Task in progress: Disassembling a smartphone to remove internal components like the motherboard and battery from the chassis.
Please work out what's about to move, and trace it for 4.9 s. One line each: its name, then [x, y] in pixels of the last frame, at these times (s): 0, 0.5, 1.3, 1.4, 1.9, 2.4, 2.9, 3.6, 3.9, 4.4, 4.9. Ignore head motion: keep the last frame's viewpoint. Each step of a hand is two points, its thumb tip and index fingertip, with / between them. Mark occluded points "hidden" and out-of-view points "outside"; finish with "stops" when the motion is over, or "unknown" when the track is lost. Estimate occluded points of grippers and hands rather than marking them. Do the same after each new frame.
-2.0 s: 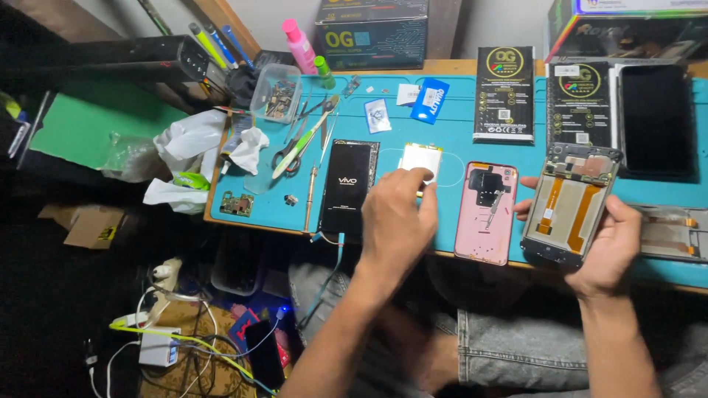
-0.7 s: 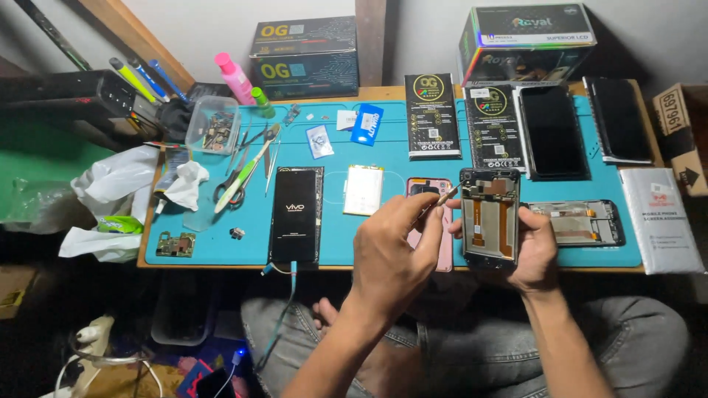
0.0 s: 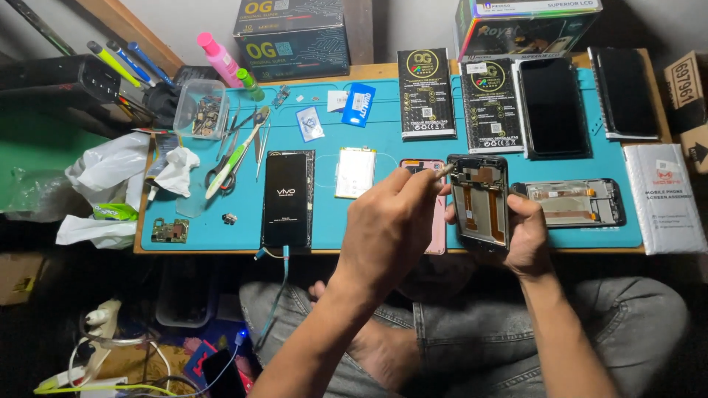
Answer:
small metal screwdriver: [442, 172] [441, 173] [439, 176] [439, 175] [337, 244] [367, 208] [399, 169] [354, 175] [346, 170] [351, 190] [351, 190]
phone motherboard with copper shield: [479, 174] [477, 173] [473, 173] [474, 169] [485, 156] [480, 164] [486, 157] [482, 157] [482, 160] [475, 161] [480, 156]
black plastic motherboard cover: [477, 161] [475, 161] [470, 160] [471, 156] [482, 144] [477, 150] [435, 155] [416, 190] [416, 190] hidden hidden
left hand: [432, 183]/[436, 181] [429, 192]/[428, 183] [436, 186]/[427, 188] [435, 190]/[428, 188] [413, 209]/[406, 214] [453, 173]/[454, 141] [425, 166]/[428, 161] [351, 187]/[348, 164] [347, 177]/[341, 163] [454, 184]/[456, 165] [484, 172]/[497, 159]
right hand: [514, 192]/[454, 184] [508, 195]/[454, 184] [504, 190]/[458, 177] [506, 184]/[458, 178] [518, 177]/[466, 166] [507, 187]/[493, 175] [512, 172]/[469, 167] [516, 178]/[464, 168] [516, 180]/[463, 171] [499, 193]/[489, 175] [506, 189]/[486, 175]

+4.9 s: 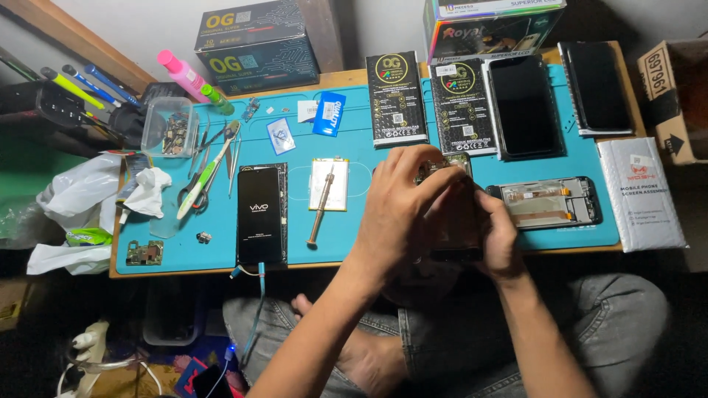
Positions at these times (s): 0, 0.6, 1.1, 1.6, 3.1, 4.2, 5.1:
black phone chassis with orange flex cables: [454, 212] [454, 219] [453, 222] [450, 224] [453, 206] [462, 198] [454, 210]
phone motherboard with copper shield: [451, 165] hidden hidden hidden [452, 170] [469, 170] [454, 174]
left hand: [451, 183]/[462, 170] [453, 177]/[449, 179] [449, 182]/[448, 182] [434, 182]/[445, 171] [418, 202]/[421, 183] [428, 186]/[437, 176] [450, 184]/[433, 178]
right hand: [482, 194]/[462, 181] [476, 193]/[451, 188] [469, 197]/[427, 202] [461, 199]/[432, 190] [483, 189]/[454, 167] [502, 182]/[454, 172] [483, 187]/[461, 168]

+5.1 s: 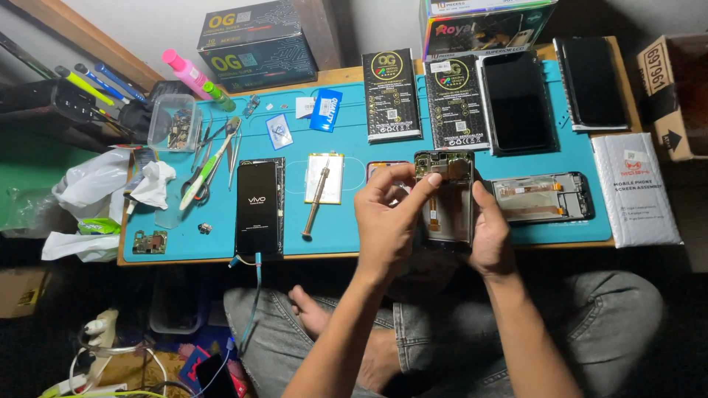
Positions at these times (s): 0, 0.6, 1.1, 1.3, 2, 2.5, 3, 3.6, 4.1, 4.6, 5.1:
black phone chassis with orange flex cables: [446, 203] [438, 206] [439, 208] [440, 209] [438, 208] [437, 204] [456, 184] [454, 115] [441, 120] stops
phone motherboard with copper shield: [445, 168] [432, 173] [432, 173] [433, 174] [437, 167] [403, 184] [385, 201] [354, 211] [345, 222] [339, 223] [321, 206]
green and white toothbrush: [207, 170] [207, 170] [207, 170] [207, 170] [207, 170] [207, 170] [207, 170] [207, 170] [207, 170] [208, 149] [194, 170]
left hand: [439, 178]/[424, 172] [427, 183]/[413, 191] [430, 183]/[422, 174] [433, 185]/[426, 176] [419, 175]/[429, 175] [402, 195]/[399, 195] [386, 207]/[385, 208] [352, 219]/[355, 217] [345, 231]/[348, 227] [213, 172]/[209, 166] [180, 190]/[189, 175]
right hand: [474, 181]/[454, 163] [460, 186]/[444, 165] [451, 189]/[438, 165] [449, 189]/[436, 167] [450, 186]/[436, 184] [463, 188]/[433, 177] [476, 160]/[464, 158] [471, 99]/[484, 88] [360, 223]/[361, 219] [343, 222]/[352, 214] [314, 206]/[327, 188]

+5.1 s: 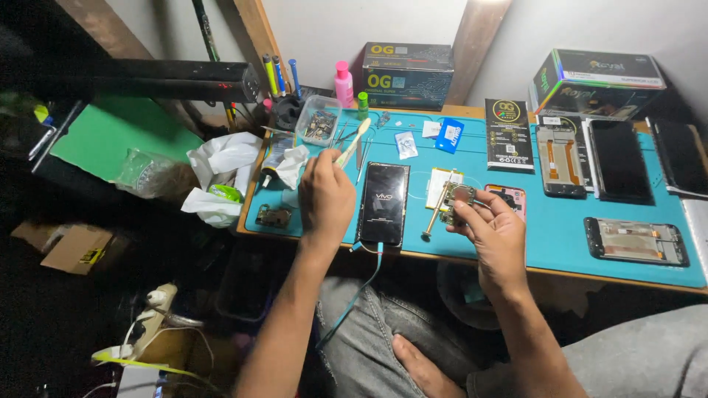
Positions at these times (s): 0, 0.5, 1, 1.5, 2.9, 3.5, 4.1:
phone motherboard with copper shield: [459, 206] [498, 209] [532, 204] [531, 212] [548, 202] [548, 214] [542, 200]
green and white toothbrush: [346, 155] [483, 208] [500, 198] [493, 204] [485, 214] [481, 216] [379, 181]
left hand: [334, 168]/[342, 158] [475, 229]/[484, 204] [501, 225]/[507, 199] [490, 225]/[501, 199] [489, 228]/[490, 208] [487, 230]/[486, 209] [383, 198]/[379, 182]
right hand: [456, 203]/[465, 192] [501, 206]/[500, 190] [540, 211]/[535, 192] [540, 216]/[531, 196] [549, 213]/[556, 193] [545, 231]/[561, 229] [548, 209]/[562, 193]

